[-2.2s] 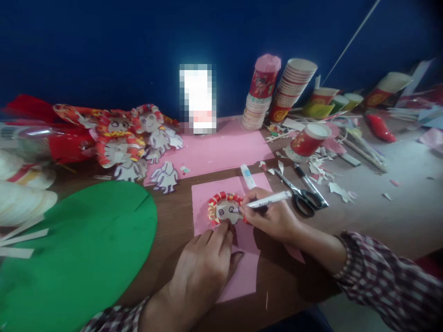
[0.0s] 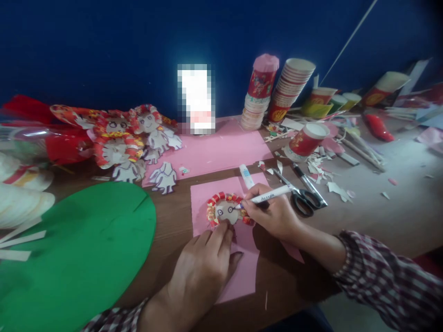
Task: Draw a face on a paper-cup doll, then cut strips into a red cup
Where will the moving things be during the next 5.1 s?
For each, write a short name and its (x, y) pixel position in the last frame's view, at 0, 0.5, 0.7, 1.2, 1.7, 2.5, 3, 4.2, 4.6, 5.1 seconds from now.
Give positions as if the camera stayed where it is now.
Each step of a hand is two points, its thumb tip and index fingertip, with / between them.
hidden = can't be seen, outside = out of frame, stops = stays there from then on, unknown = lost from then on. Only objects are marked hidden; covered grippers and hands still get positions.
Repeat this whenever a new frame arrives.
white marker with purple tip: (265, 196) (264, 199) (264, 200) (264, 199) (272, 192) (272, 200) (277, 204) (269, 199) stops
left hand: (236, 252)/(232, 229) (237, 251)/(231, 229) (237, 251)/(232, 228) (237, 250)/(233, 228) (236, 250)/(232, 232) (238, 250)/(232, 236) (239, 252)/(232, 234) (239, 254)/(232, 235) (237, 254)/(231, 238) (239, 251)/(232, 232)
right hand: (245, 204)/(248, 205) (243, 206)/(246, 208) (243, 207)/(245, 208) (243, 206)/(246, 208) (251, 194)/(255, 197) (254, 200)/(254, 200) (260, 202)/(258, 201) (250, 196)/(249, 198) (253, 198)/(253, 201) (251, 201)/(251, 203)

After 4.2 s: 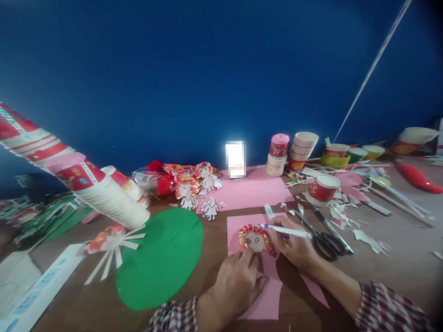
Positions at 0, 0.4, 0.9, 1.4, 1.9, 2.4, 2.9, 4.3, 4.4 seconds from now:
right hand: (271, 227)/(271, 229) (273, 228)/(274, 231) (272, 231)/(273, 233) (268, 235)/(268, 237) stops

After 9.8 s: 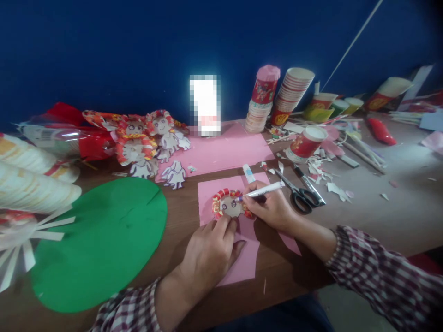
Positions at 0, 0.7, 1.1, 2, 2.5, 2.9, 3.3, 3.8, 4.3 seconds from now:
white marker with purple tip: (260, 192) (260, 192) (259, 192) (260, 191) (260, 190) (252, 197) (252, 195) stops
right hand: (245, 198)/(247, 201) (245, 198)/(246, 199) (244, 199)/(246, 200) (244, 198)/(246, 199) (241, 196)/(243, 196) (237, 202)/(236, 202) stops

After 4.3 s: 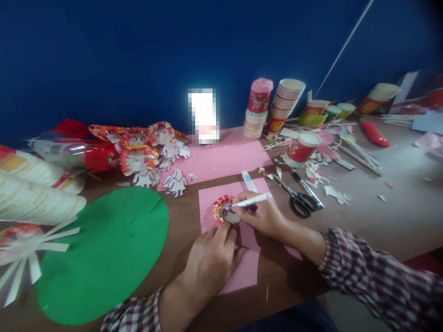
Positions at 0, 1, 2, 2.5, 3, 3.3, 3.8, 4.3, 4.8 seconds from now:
white marker with purple tip: (248, 202) (248, 202) (250, 199) (250, 200) (264, 197) (260, 201) (262, 193) (268, 199) (266, 201)
left hand: (240, 247)/(235, 232) (240, 246)/(235, 231) (239, 246)/(235, 232) (240, 247)/(235, 232) (240, 246)/(235, 232) (240, 248)/(237, 231) (241, 249)/(237, 239) (252, 265)/(248, 252) (249, 263)/(244, 243)
right hand: (235, 208)/(235, 208) (236, 208)/(235, 208) (236, 206)/(238, 207) (237, 207)/(237, 208) (247, 201)/(247, 202) (245, 210)/(246, 207) (247, 200)/(248, 203) (251, 197)/(245, 192) (251, 196)/(244, 191)

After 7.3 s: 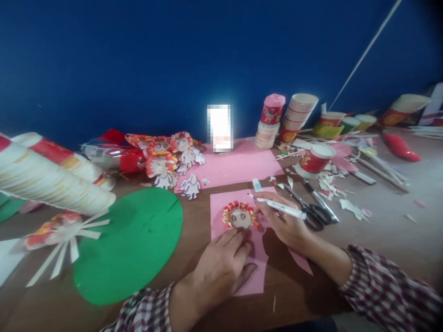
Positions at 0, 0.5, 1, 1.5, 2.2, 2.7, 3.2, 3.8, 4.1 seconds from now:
white marker with purple tip: (278, 207) (273, 206) (266, 207) (261, 206) stops
right hand: (262, 205)/(255, 197) (257, 209)/(254, 211) (252, 213)/(253, 216) (249, 213)/(249, 215) stops

